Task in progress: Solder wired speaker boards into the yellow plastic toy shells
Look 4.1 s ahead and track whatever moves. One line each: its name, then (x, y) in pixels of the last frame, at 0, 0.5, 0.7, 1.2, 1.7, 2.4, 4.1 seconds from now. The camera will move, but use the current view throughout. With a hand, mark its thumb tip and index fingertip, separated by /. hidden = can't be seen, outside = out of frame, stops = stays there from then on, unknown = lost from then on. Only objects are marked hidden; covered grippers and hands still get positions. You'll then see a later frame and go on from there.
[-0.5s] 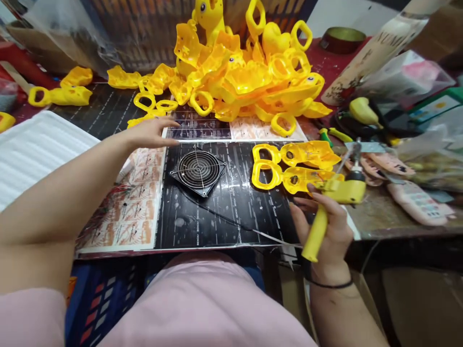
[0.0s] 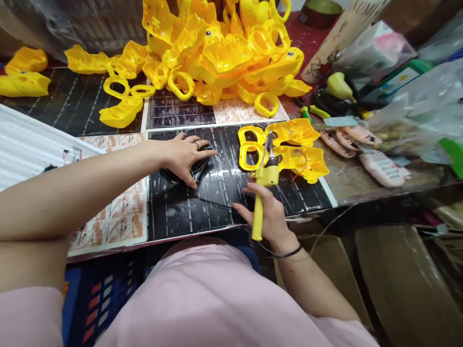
yellow soldering gun: (265, 181) (263, 194) (270, 195) (315, 184) (238, 129) (234, 120) hidden
small black fan: (188, 162) (186, 159) (184, 146) (188, 139) (185, 137) (185, 133) (194, 144)
left hand: (196, 188)/(217, 153) (200, 180)/(213, 151) (202, 160)/(204, 132) (190, 145)/(171, 114) (188, 143)/(189, 116) (181, 131)/(178, 108) (52, 160)/(60, 159)
right hand: (236, 204)/(247, 187) (245, 210)/(245, 199) (253, 207)/(254, 197) (279, 197)/(293, 185) (231, 146)/(223, 139) (232, 139)/(221, 130) unknown

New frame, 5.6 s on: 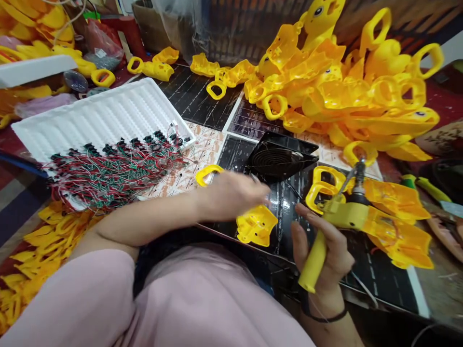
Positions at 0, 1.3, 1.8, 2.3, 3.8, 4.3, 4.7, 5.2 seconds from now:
yellow soldering gun: (336, 220) (314, 207) (324, 211) (339, 206) (347, 219) (377, 229) (350, 247) (322, 223)
yellow plastic toy shell: (239, 208) (239, 208) (239, 208) (239, 208) (239, 208) (239, 208) (239, 208) (251, 200)
small circuit board with wires: hidden hidden (257, 205) (290, 208) (307, 210) (297, 214) (259, 203) (256, 196)
right hand: (288, 225)/(305, 216) (272, 216)/(284, 207) (277, 220)/(282, 214) (286, 212)/(306, 208) (297, 218)/(321, 217) (310, 223)/(348, 226) (276, 246)/(312, 248) (277, 227)/(297, 222)

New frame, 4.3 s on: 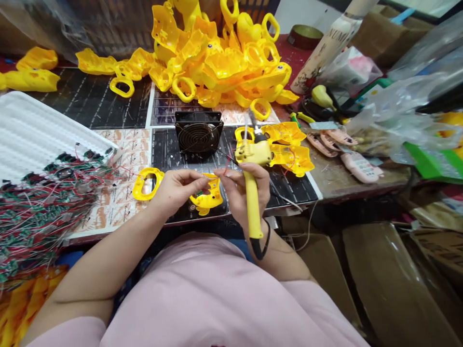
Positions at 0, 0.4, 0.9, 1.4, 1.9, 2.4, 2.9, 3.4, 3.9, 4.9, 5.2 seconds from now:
yellow soldering gun: (252, 164) (250, 185) (240, 176) (243, 192) (248, 213) (247, 209) (244, 208) (249, 204) (257, 198) (239, 206) (250, 203)
small circuit board with wires: (211, 179) (179, 185) (191, 179) (199, 183) hidden hidden hidden hidden hidden hidden hidden
left hand: (215, 182)/(208, 185) (179, 145)/(179, 155) (195, 179)/(193, 181) (196, 181)/(197, 183) (204, 180)/(203, 182) (206, 180)/(206, 180) (207, 180)/(207, 179) (207, 180)/(208, 180) (207, 179)/(207, 182) (202, 180)/(199, 186) (202, 180)/(199, 187)
right hand: (221, 182)/(237, 171) (214, 212)/(227, 199) (217, 196)/(223, 184) unknown

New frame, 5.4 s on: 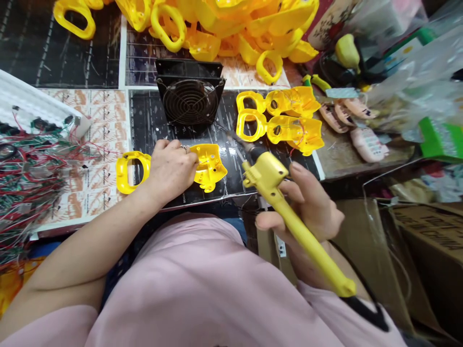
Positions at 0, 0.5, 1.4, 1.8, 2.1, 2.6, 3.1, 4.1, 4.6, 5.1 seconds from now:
yellow soldering gun: (275, 190) (227, 177) (329, 113) (305, 116) (308, 123) (227, 161) (227, 159) (219, 126) (190, 120) (153, 113)
yellow plastic toy shell: (176, 169) (174, 165) (289, 104) stops
yellow plastic toy shell: hidden hidden outside outside outside (183, 172) (181, 172) (169, 166) stops
small circuit board with wires: hidden hidden hidden hidden hidden hidden hidden (84, 32) (146, 153) (112, 149)
left hand: (193, 161)/(190, 167) (194, 155)/(189, 158) (150, 54)/(157, 40) (135, 3)/outside outside (131, 164)/(133, 164) (79, 133)/(69, 139) (70, 12)/(64, 51) (124, 161)/(141, 157) unknown
right hand: (249, 209)/(278, 169) (205, 191)/(213, 179) (280, 126)/(301, 113) (269, 129)/(278, 121) (270, 135)/(282, 126) (207, 189)/(211, 170) (207, 178)/(206, 166) (174, 167)/(194, 146) unknown

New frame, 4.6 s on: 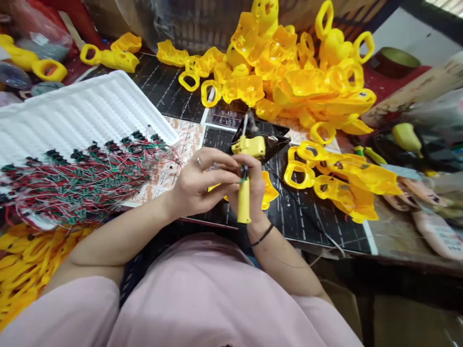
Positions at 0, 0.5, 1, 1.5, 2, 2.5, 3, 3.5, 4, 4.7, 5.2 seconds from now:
yellow soldering gun: (283, 162) (265, 152) (284, 143) (306, 158) (303, 166) (320, 168) (301, 171) (292, 175) (286, 181) (302, 178) (316, 172)
small circuit board with wires: (243, 173) (221, 164) (233, 155) (250, 167) (254, 170) (263, 170) (251, 172) (255, 179) (247, 183) (251, 189) (265, 177)

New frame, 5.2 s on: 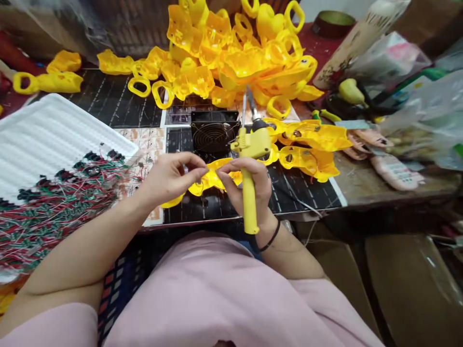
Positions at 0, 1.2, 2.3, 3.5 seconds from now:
yellow soldering gun: (251, 154) (313, 189) (267, 195) (269, 196)
left hand: (209, 172)/(204, 174) (216, 171)/(216, 173) (215, 172)/(216, 174) (221, 168)/(220, 170)
right hand: (222, 174)/(232, 166) (303, 204)/(315, 167) (257, 199)/(270, 201) (257, 199)/(270, 203)

